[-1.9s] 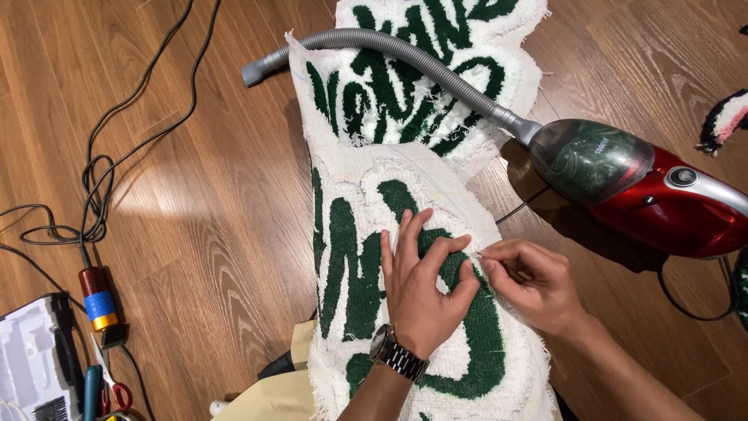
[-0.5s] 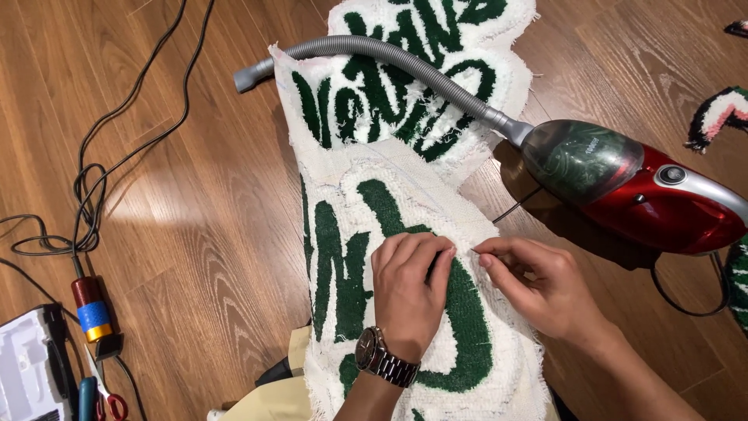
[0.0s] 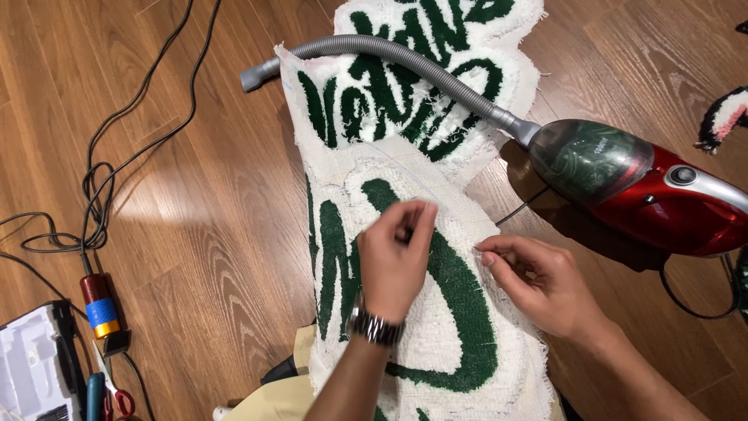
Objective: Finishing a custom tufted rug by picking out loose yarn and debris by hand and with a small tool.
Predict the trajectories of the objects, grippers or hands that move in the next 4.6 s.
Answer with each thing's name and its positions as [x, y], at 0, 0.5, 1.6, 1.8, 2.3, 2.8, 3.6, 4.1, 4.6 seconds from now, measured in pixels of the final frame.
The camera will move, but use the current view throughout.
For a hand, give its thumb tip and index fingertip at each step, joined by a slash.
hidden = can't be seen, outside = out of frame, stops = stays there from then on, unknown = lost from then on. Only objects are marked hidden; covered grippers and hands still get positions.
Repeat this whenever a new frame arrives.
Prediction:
small yellow-handled pick tool: [484, 253] [482, 255] [503, 268] [498, 266] [492, 265] stops
left hand: [433, 209]/[432, 209] [432, 142]/[423, 152] [468, 269]/[442, 217] [466, 272]/[447, 220] [466, 277]/[450, 220] [465, 278]/[455, 229] stops
right hand: [488, 258]/[479, 251] [486, 266]/[475, 255] [485, 267]/[475, 253] [482, 273]/[474, 254] [480, 275]/[474, 264] [477, 273]/[472, 261] [467, 260]/[466, 253] [477, 277]/[473, 264] [477, 277]/[472, 267]

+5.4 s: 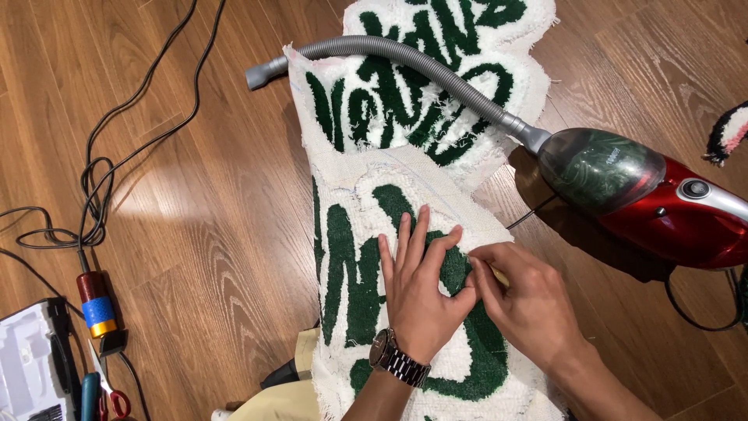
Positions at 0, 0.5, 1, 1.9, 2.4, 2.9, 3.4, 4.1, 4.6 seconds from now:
small yellow-handled pick tool: [494, 271] [499, 273] [496, 271] [498, 269] [484, 250] stops
left hand: [470, 280]/[462, 233] [474, 279]/[462, 234] [472, 280]/[462, 234] [471, 279]/[462, 232] [464, 259]/[456, 257] [460, 256]/[460, 260] [462, 262]/[462, 262] [460, 260]/[458, 257] [468, 273]/[472, 256]
right hand: [478, 269]/[474, 261] [480, 270]/[477, 262] [482, 276]/[476, 269] [477, 264]/[473, 259] [485, 258]/[480, 253] [483, 258]/[479, 253] [482, 258]/[480, 254] [484, 256]/[480, 252] [488, 255]/[483, 251]

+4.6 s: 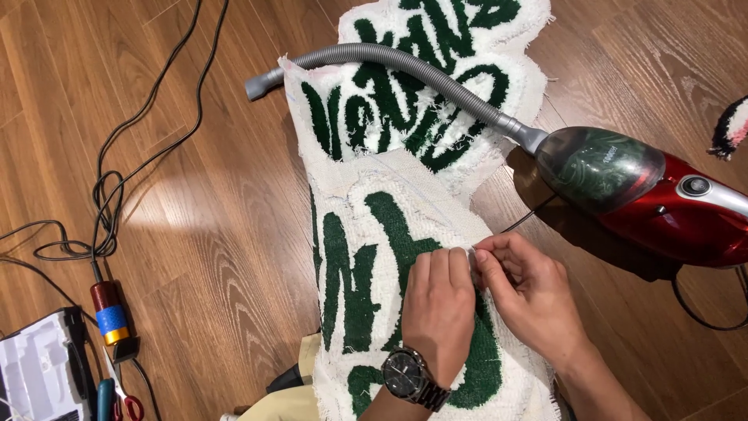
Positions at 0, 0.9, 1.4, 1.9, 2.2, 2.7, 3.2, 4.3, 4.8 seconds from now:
small yellow-handled pick tool: [480, 254] [479, 253] [490, 276] [498, 288] [495, 288] [491, 288] [485, 287] [488, 286] [471, 261]
left hand: [462, 279]/[465, 262] [446, 239]/[439, 180] [445, 262]/[447, 259] [446, 273]/[447, 265] [446, 274]/[448, 268] [447, 273]/[446, 267] [448, 273]/[445, 265] [451, 278]/[443, 256] [454, 273]/[448, 251]
right hand: [481, 262]/[476, 258] [478, 265]/[472, 257] [472, 274]/[470, 277] [482, 288]/[469, 270] [479, 292]/[474, 285] [479, 286]/[476, 277] [468, 285]/[467, 274] [470, 282]/[467, 277] [478, 277]/[471, 265]

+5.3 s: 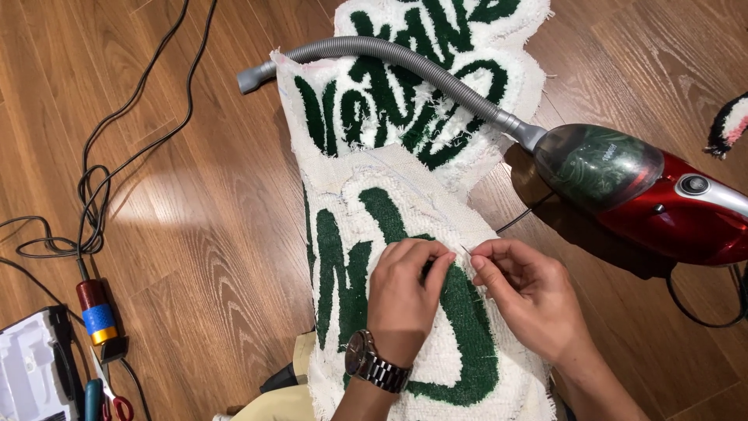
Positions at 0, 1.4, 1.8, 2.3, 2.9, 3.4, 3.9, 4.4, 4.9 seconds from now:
left hand: [449, 260]/[447, 257] [457, 274]/[447, 259] [454, 267]/[455, 257] [459, 262]/[457, 261] [440, 244]/[442, 241] [438, 164]/[442, 152] [435, 207]/[435, 187] [434, 176]/[434, 172] [465, 284]/[453, 241]

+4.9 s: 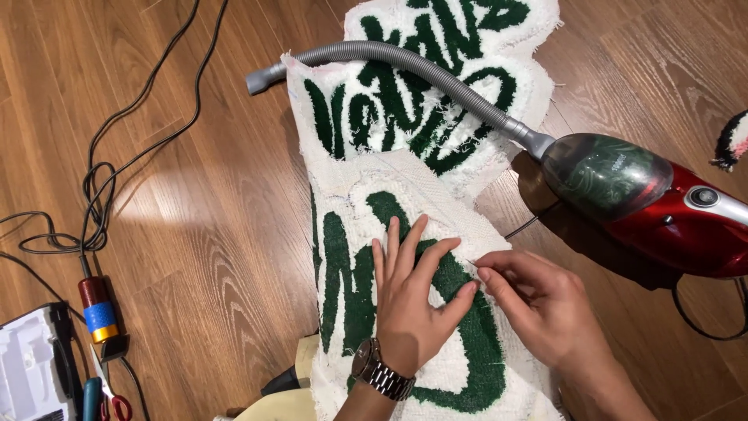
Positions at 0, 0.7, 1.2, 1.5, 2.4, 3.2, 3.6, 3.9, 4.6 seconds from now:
small yellow-handled pick tool: [483, 268] [495, 278] [491, 276] [490, 276] [495, 277] [489, 266] [492, 276] [489, 272] [481, 257]
left hand: [471, 287]/[460, 245] [468, 290]/[462, 241] [465, 290]/[463, 241] [465, 289]/[462, 240] [470, 294]/[465, 240] [471, 293]/[465, 241] [473, 294]/[465, 242] [473, 291]/[465, 240] [464, 261]/[462, 255]

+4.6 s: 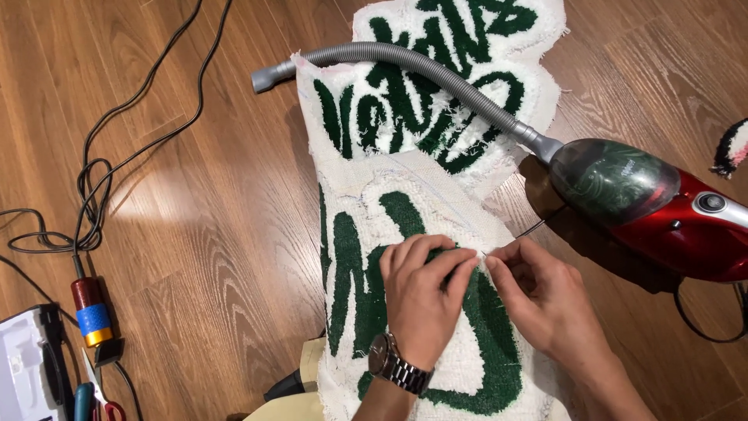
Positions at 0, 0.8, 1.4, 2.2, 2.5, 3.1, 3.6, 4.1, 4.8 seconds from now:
left hand: [477, 262]/[474, 256] [465, 248]/[463, 248] [462, 247]/[461, 250] [462, 248]/[463, 245] [459, 250]/[465, 244] [468, 241]/[465, 245] [461, 241]/[461, 243] [457, 243]/[464, 242] [464, 240]/[464, 245]
right hand: [493, 269]/[491, 271] [484, 283]/[483, 278] [488, 279]/[481, 276] [484, 265]/[486, 265] [485, 272]/[486, 276] [489, 283]/[485, 276] [485, 278]/[486, 278] [487, 262]/[487, 266] [490, 259]/[487, 262]

